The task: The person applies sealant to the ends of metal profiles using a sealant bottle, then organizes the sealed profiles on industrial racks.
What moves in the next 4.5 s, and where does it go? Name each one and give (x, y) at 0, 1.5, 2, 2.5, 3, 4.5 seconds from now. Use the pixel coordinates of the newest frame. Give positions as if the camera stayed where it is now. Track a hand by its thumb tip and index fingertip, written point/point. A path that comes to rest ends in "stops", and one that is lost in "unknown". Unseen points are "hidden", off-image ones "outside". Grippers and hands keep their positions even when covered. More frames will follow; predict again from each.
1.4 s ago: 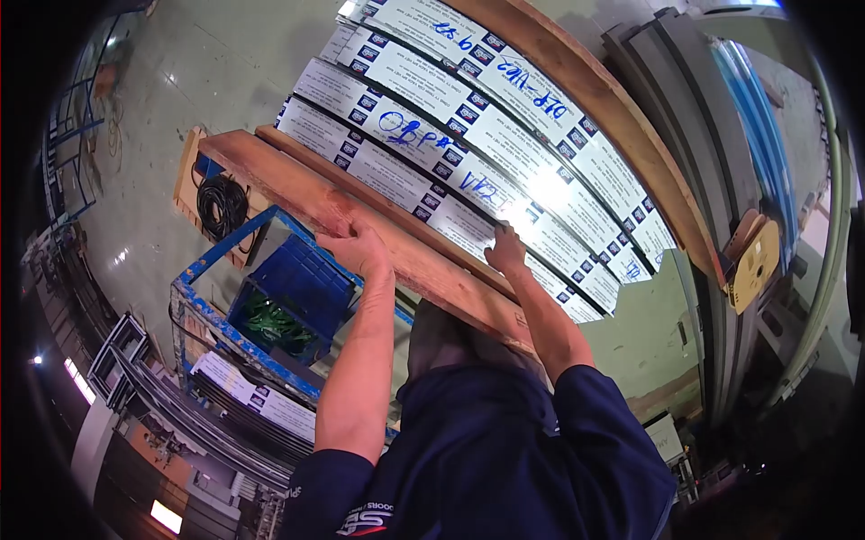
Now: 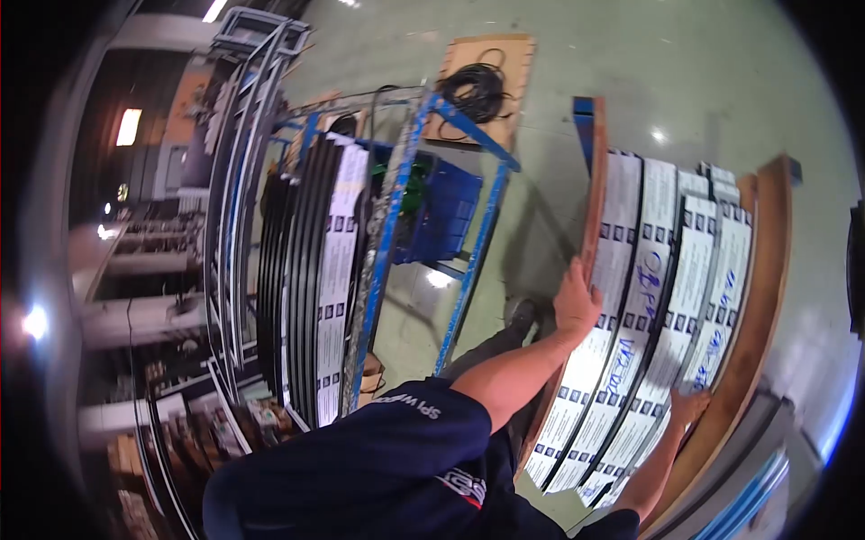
wooden-sided cart loaded with metal profiles: (655, 317) (617, 428) (611, 436) (599, 435) (592, 444) (595, 470)
left hand: (595, 287)/(576, 258) (429, 350)/(425, 348) (441, 325)/(439, 321) (461, 371)/(457, 364) (511, 454)/(509, 442) (492, 481)/(514, 485)
right hand: (674, 388)/(711, 387) (519, 450)/(527, 453) (518, 446)/(529, 455) (512, 448)/(526, 451) (391, 484)/(389, 472) (411, 462)/(413, 458)

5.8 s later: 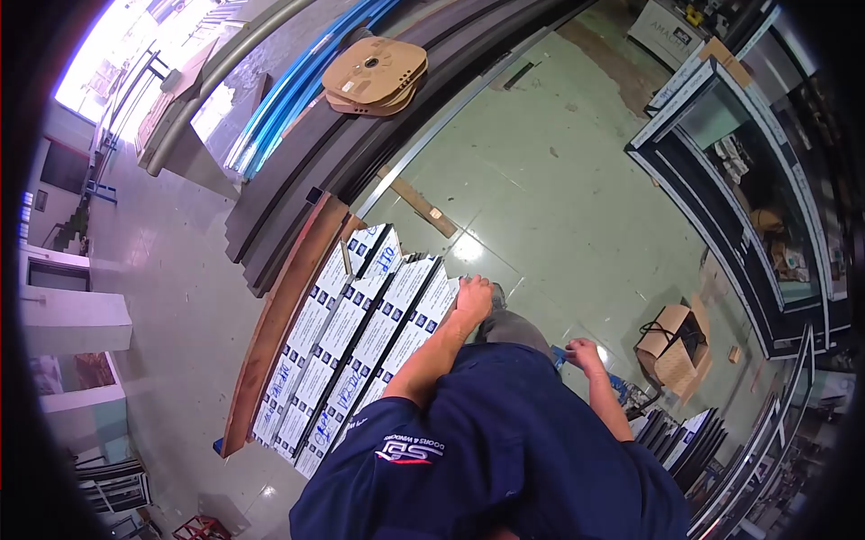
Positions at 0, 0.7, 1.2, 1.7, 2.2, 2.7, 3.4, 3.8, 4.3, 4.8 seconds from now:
left hand: (487, 299)/(487, 292) (500, 281)/(491, 278) (487, 266)/(483, 273) (479, 270)/(476, 273) (469, 268)/(468, 272) (441, 191)/(442, 195) (462, 108)/(461, 112) (565, 80)/(564, 83) (633, 88)/(626, 88) (688, 148)/(686, 149)
right hand: (571, 340)/(566, 343) (616, 230)/(613, 234) (551, 143)/(548, 149) (568, 115)/(570, 122) (499, 70)/(501, 75) (528, 87)/(529, 93) (610, 157)/(608, 161) (656, 179)/(652, 181) (611, 209)/(606, 205) (728, 258)/(723, 259)

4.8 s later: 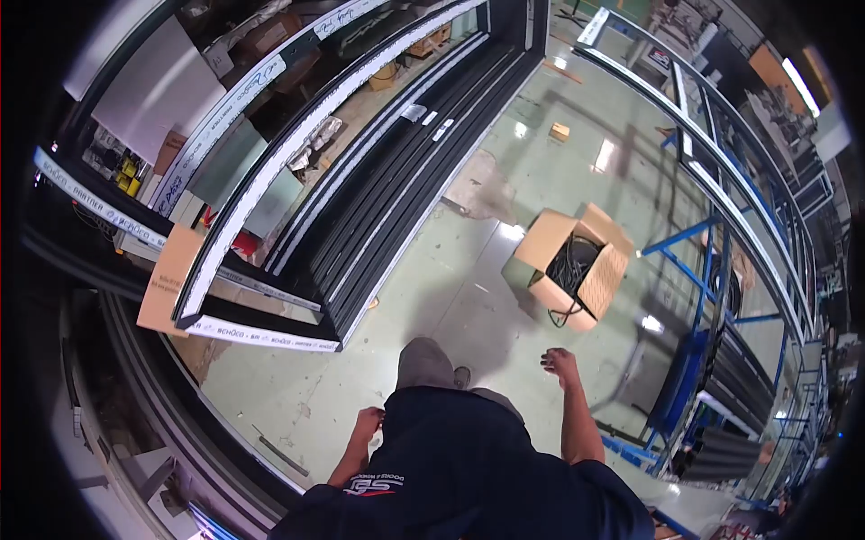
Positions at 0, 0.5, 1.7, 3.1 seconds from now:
left hand: (383, 413)/(386, 415) (392, 201)/(393, 211) outside outside
right hand: (549, 351)/(546, 352) (586, 238)/(582, 243) (632, 70)/(634, 75) (643, 8)/(645, 12)

